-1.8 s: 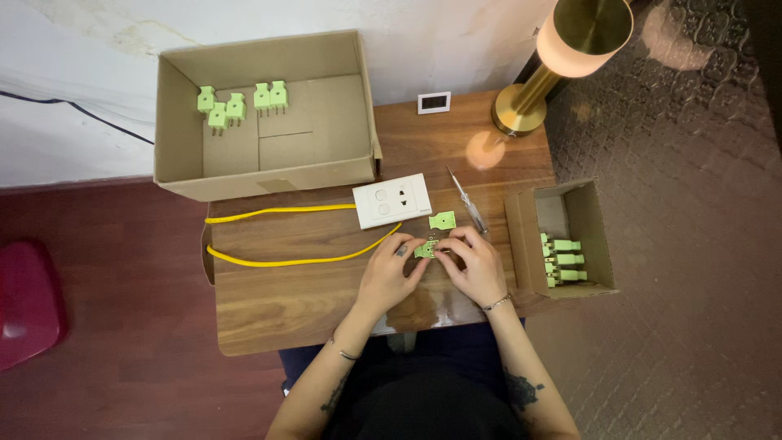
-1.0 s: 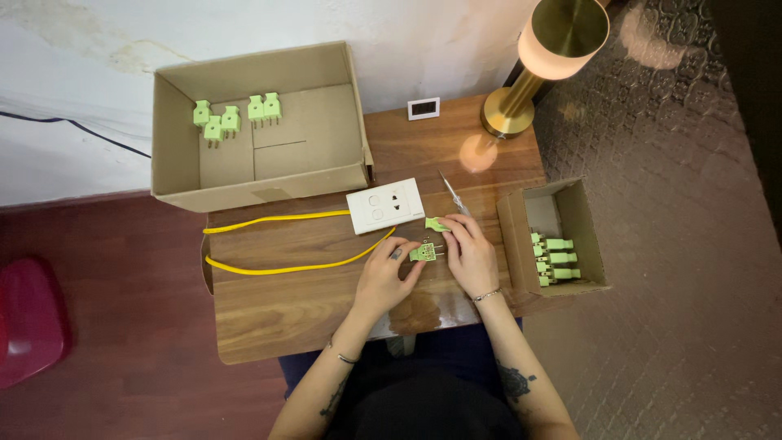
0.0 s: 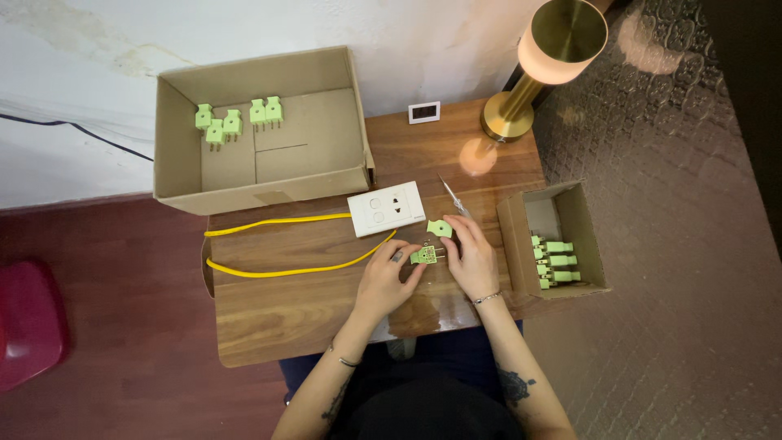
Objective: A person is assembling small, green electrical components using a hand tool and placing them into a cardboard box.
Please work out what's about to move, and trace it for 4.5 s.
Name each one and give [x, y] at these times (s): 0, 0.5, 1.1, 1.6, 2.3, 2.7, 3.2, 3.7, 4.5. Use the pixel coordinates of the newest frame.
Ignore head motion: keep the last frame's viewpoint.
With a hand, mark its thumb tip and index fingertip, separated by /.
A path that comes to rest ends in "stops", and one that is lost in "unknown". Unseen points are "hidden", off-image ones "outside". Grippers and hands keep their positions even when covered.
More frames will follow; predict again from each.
green plug cover: [440, 229] [435, 239] [424, 254] [424, 254] [423, 260] [426, 258] [427, 258] [426, 259] [430, 252]
right hand: [443, 239]/[444, 219] [440, 250]/[442, 235] [431, 264]/[431, 249] [428, 264]/[428, 242] [426, 268]/[425, 252] [430, 263]/[429, 256] [429, 266]/[434, 262] [431, 266]/[433, 263] [433, 261]/[437, 254]

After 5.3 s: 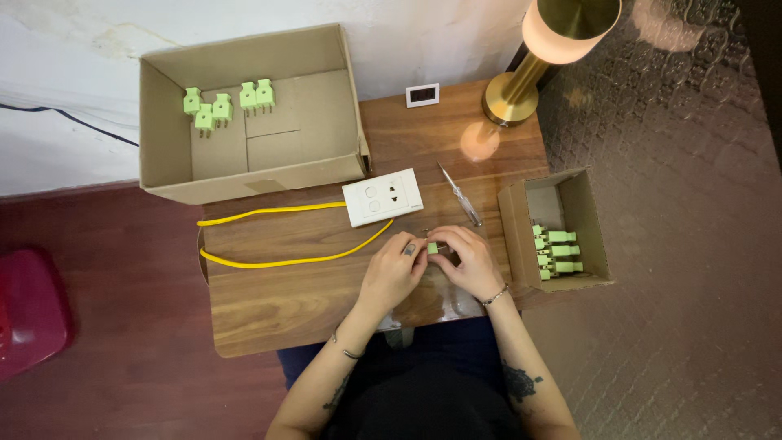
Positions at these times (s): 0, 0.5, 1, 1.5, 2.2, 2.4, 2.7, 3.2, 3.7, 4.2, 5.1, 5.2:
green two-pin plug: [431, 248] [430, 247] [430, 247] [429, 246] [429, 247] [429, 245] [428, 246] [428, 247] [428, 249] [413, 229] [417, 229] [419, 229]
left hand: [421, 252]/[423, 248] [422, 257]/[423, 249] [422, 259]/[424, 249] [421, 259]/[423, 250] [420, 257]/[424, 248] [420, 256]/[424, 249] [416, 261]/[424, 252] [413, 261]/[422, 248] [419, 262]/[424, 248] [413, 242]/[410, 229] stops
right hand: [428, 254]/[428, 240] [427, 255]/[428, 241] [426, 254]/[429, 240] [426, 254]/[428, 240] [427, 254]/[429, 237] [428, 254]/[428, 237] [428, 254]/[429, 237] [429, 257]/[427, 236] [431, 252]/[433, 228] [429, 234]/[428, 227] stops

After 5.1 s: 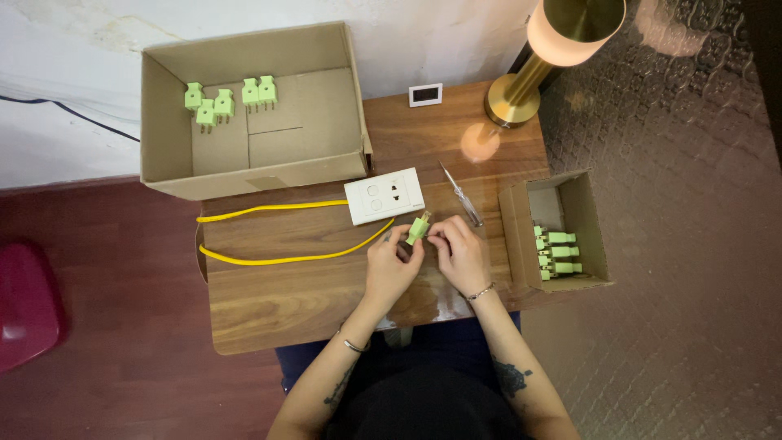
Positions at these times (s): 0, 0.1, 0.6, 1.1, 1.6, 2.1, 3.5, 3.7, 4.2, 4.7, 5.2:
clear-handled tester screwdriver: [461, 194] [461, 194] [461, 194] [462, 195] [458, 213] [459, 256] [450, 254] stops
right hand: [429, 236]/[431, 236] [427, 236]/[430, 236] [426, 236]/[433, 235] [458, 215]/[475, 197] [459, 224]/[466, 220] [466, 270]/[466, 261] [450, 264]/[464, 266] [456, 264]/[463, 246] [454, 260]/[455, 243] [456, 262]/[456, 240] [457, 265]/[458, 249]

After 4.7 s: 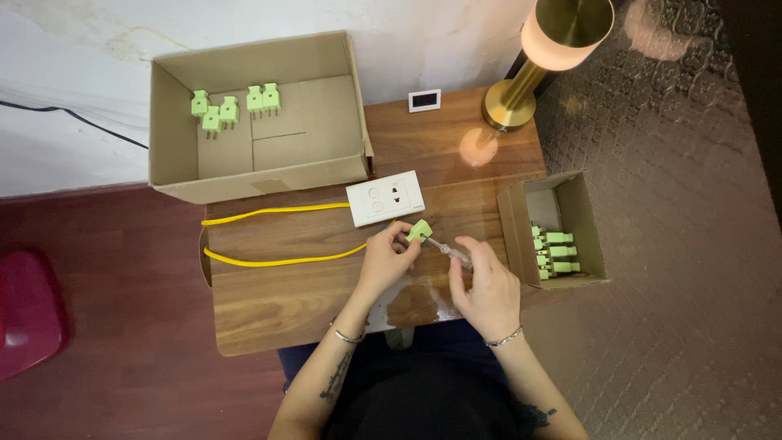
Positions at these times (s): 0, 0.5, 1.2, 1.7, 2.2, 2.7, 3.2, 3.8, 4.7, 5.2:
right hand: [455, 262]/[455, 241] [456, 265]/[457, 249] [456, 261]/[457, 246] [459, 254]/[460, 249] [455, 262]/[455, 256] stops

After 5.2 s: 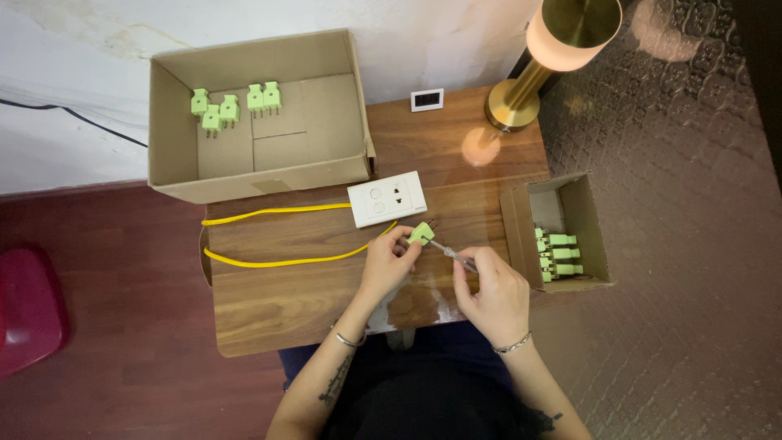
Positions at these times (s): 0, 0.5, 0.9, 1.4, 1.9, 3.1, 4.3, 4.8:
green two-pin plug: [422, 233] [421, 234] [420, 236] [419, 235] [420, 236] [419, 235] [453, 238] [516, 242]
clear-handled tester screwdriver: [452, 254] [452, 254] [450, 252] [449, 254] [449, 255] [470, 257] [445, 205] [446, 207]
left hand: [417, 245]/[419, 235] [416, 246]/[420, 236] [414, 247]/[419, 237] [414, 246]/[418, 236] [415, 246]/[418, 237] [415, 245]/[417, 237] [453, 244]/[451, 228] [566, 217]/[572, 221]
right hand: [458, 266]/[459, 261] [457, 265]/[457, 261] [454, 260]/[461, 259] [450, 261]/[463, 266] [453, 267]/[456, 264] [474, 266]/[481, 266] [445, 221]/[457, 214] [444, 220]/[456, 212]

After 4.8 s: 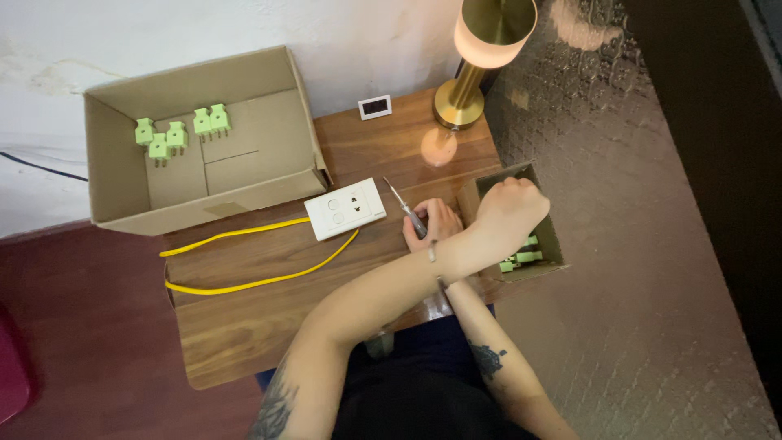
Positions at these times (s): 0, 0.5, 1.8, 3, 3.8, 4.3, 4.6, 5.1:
green two-pin plug: [476, 236] [526, 232] [514, 216] stops
green two-pin plug: [219, 117] [219, 117] [219, 117] hidden [365, 236] [380, 253] stops
left hand: [519, 205]/[525, 209] [515, 220]/[516, 219] [503, 210]/[497, 208] [229, 131]/[220, 121] [360, 248]/[371, 223] [384, 266]/[382, 242] [376, 274]/[391, 259] [394, 266]/[383, 248]

